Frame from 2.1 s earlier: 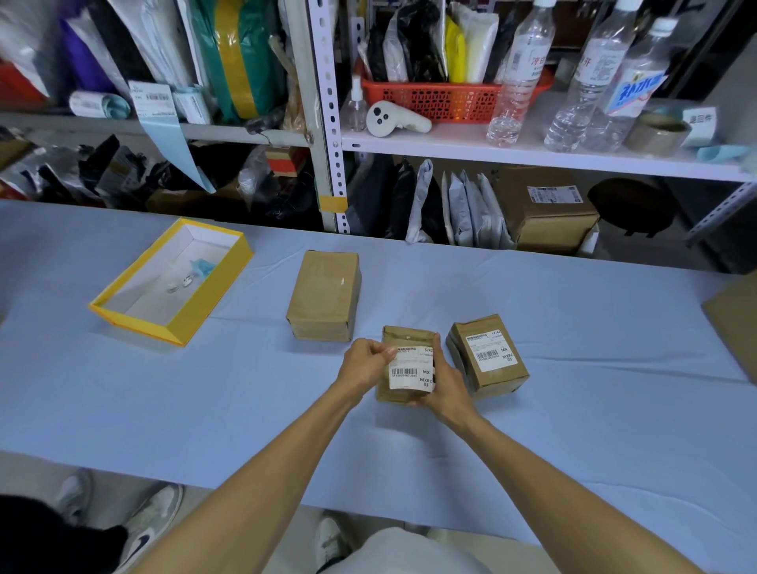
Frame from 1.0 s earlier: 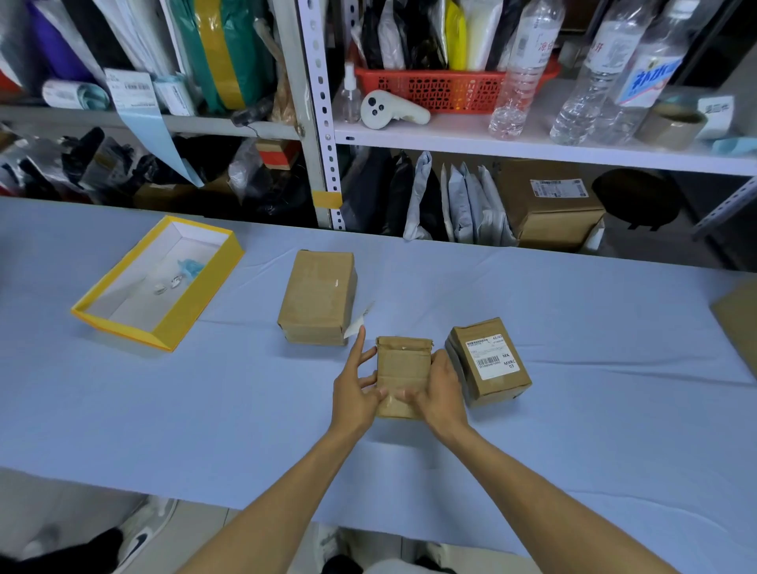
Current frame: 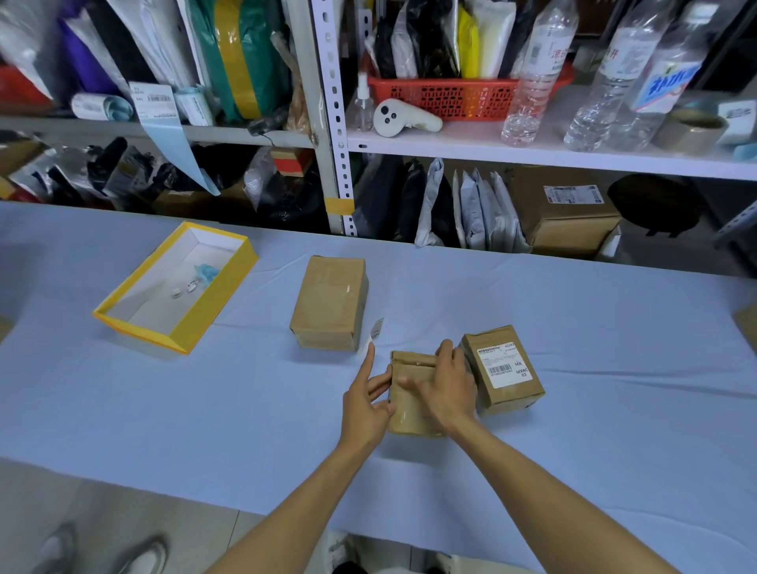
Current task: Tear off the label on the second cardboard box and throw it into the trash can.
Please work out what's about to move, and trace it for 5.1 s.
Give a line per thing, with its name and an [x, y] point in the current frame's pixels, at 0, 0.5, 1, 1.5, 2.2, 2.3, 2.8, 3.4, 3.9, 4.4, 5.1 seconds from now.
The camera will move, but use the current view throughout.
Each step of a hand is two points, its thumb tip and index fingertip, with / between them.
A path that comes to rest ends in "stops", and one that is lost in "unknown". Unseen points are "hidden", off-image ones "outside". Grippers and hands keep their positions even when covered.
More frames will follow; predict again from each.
white barcode label: [374, 333] [375, 335] [376, 334] [395, 338] [401, 337] [406, 341] [417, 351] [414, 343] [424, 336] [422, 323] [406, 327]
left hand: [390, 405]/[369, 345] [392, 404]/[370, 347] [391, 405]/[369, 345] [391, 377]/[387, 342] [393, 353]/[379, 326] [396, 356]/[385, 328] [415, 343]/[414, 349] [418, 341]/[415, 340] [417, 338]/[422, 328] [424, 331]/[424, 323] [409, 328]/[404, 332]
right hand: [401, 373]/[438, 356] [416, 382]/[435, 358] [417, 397]/[433, 357] [429, 365]/[436, 344] [423, 351]/[416, 316] [421, 360]/[412, 334] [430, 352]/[429, 351] [412, 345]/[415, 334] [429, 321]/[424, 321] [426, 322]/[426, 316] [407, 326]/[408, 329]

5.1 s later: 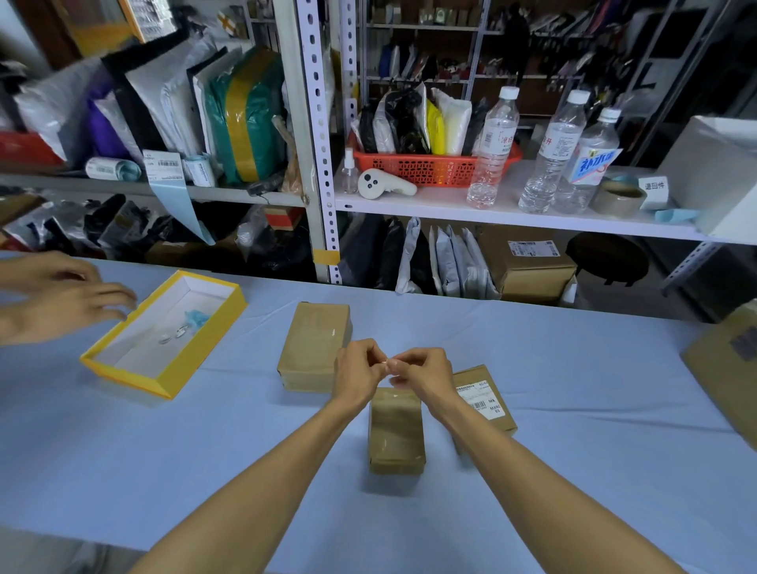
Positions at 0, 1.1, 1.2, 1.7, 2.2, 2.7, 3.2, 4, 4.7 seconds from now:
white barcode label: [387, 365] [466, 368] [500, 386] outside outside outside outside outside hidden
left hand: [389, 366]/[385, 369] [456, 371]/[464, 368] [487, 388]/[498, 385] outside outside outside outside outside outside
right hand: [388, 364]/[389, 366] [468, 374]/[468, 371] [501, 394]/[502, 391] outside outside outside outside outside outside

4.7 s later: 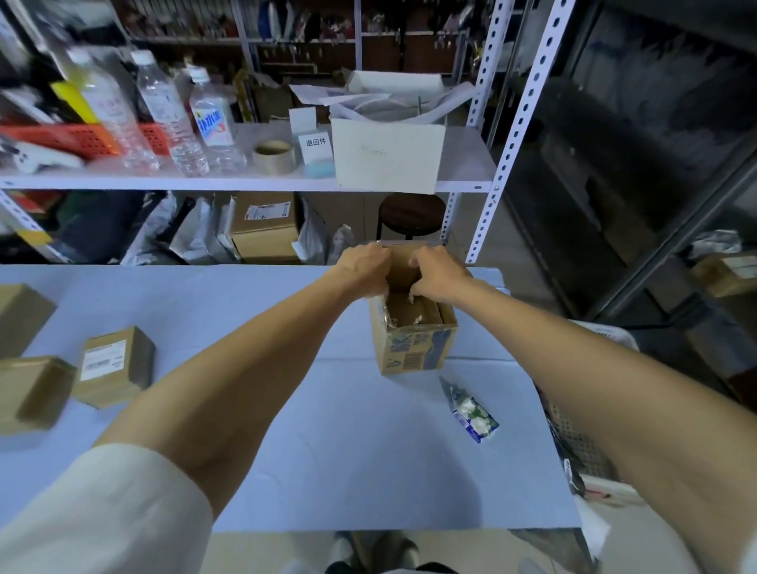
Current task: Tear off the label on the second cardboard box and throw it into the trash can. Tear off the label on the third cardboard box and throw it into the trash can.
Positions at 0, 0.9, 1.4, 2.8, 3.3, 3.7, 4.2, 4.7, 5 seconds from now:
small brown cardboard box: [32, 394] [32, 394] [32, 394] [20, 369] [60, 318] [64, 318] [61, 323] stops
left hand: [377, 273]/[383, 259] [31, 415]/[48, 400] outside outside [38, 317]/[39, 322] [50, 319]/[37, 321] [31, 302]/[31, 301] [49, 346]/[55, 347] [66, 377]/[72, 360]
right hand: [421, 286]/[414, 268] [103, 384]/[90, 363] [32, 369]/[24, 362] [13, 379]/[32, 373] [57, 322]/[75, 319] [65, 323]/[84, 309] [38, 301]/[71, 301] [73, 343]/[88, 340] [93, 367]/[130, 338]

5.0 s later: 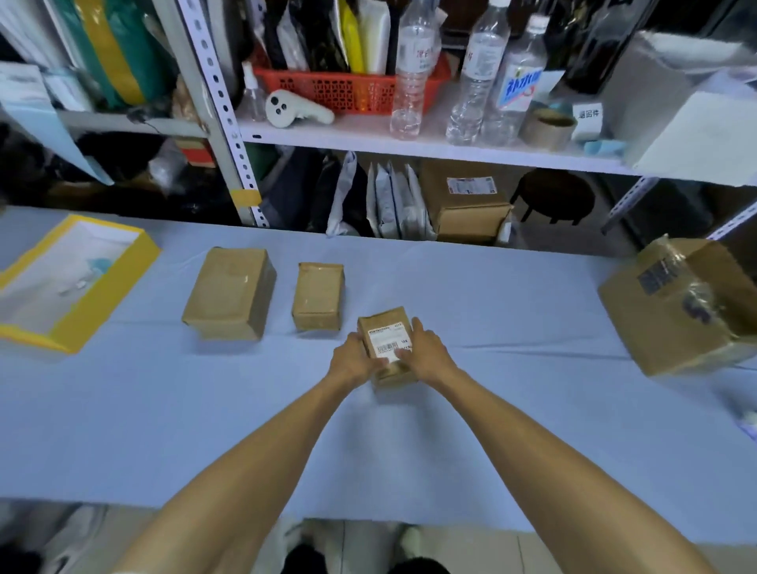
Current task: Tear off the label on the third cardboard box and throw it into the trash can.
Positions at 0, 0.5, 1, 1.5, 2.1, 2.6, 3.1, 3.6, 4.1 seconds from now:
small brown cardboard box: [389, 346] [387, 350] [378, 373] stops
white barcode label: [390, 341] [389, 354] [376, 381] stops
left hand: [388, 362]/[369, 341] [378, 383]/[363, 336] [357, 405]/[354, 358] [355, 401]/[348, 355] [355, 401]/[353, 358] [360, 402]/[354, 359] [354, 400]/[357, 359] [354, 400]/[357, 370] [355, 402]/[351, 362]
right hand: [396, 351]/[414, 321] [395, 382]/[406, 347] [385, 390]/[390, 370] [378, 395]/[390, 362] [381, 391]/[389, 360] [376, 400]/[391, 358] stops

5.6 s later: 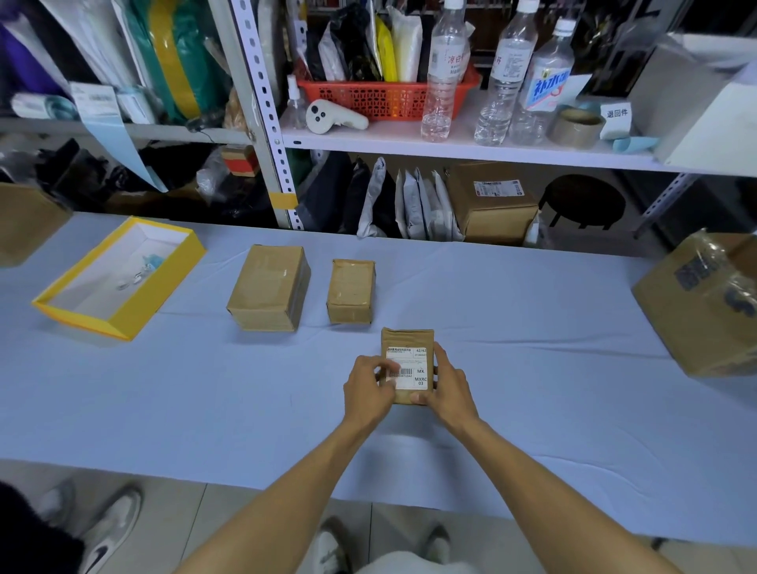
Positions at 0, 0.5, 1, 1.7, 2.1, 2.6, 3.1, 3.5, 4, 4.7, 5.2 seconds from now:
small brown cardboard box: [407, 367] [407, 368] [406, 371] [405, 367] [398, 368] [392, 371] stops
white barcode label: [407, 368] [407, 369] [406, 372] [404, 367] [397, 369] [392, 374] stops
left hand: [388, 381]/[393, 368] [390, 370]/[387, 350] [381, 348]/[382, 353] [384, 375]/[381, 345] [381, 369]/[376, 344] [375, 354]/[374, 357] [372, 354]/[371, 358] [374, 355]/[375, 359] [377, 360]/[379, 361] stops
right hand: [411, 388]/[422, 348] [409, 382]/[423, 346] [408, 392]/[426, 345] [405, 396]/[421, 346] [402, 405]/[415, 345] [393, 408]/[411, 347] stops

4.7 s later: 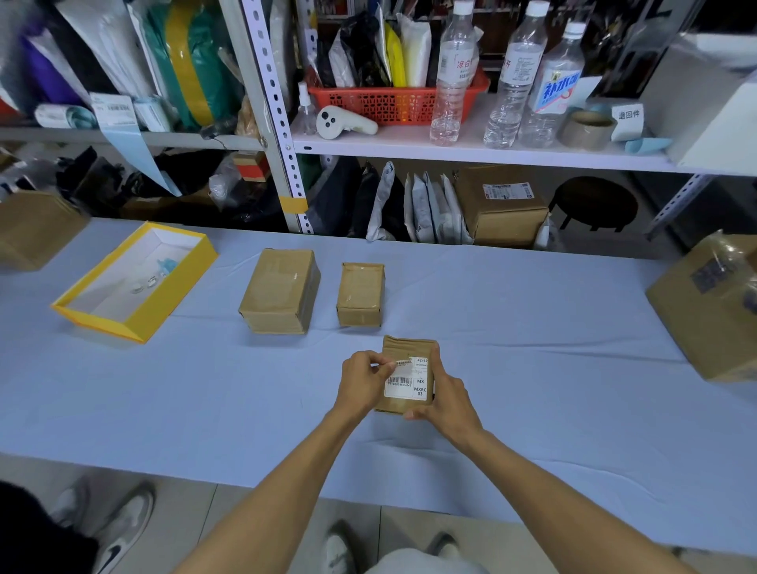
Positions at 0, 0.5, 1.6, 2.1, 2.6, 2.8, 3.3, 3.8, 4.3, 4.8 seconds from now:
left hand: [390, 360]/[389, 363] [391, 363]/[386, 363] [399, 360]/[397, 364] [392, 370]/[388, 359] [387, 371]/[375, 346] [389, 377]/[381, 370] [391, 371]/[389, 382] [393, 371]/[396, 373] [391, 372]/[397, 364] [396, 368]/[402, 366]

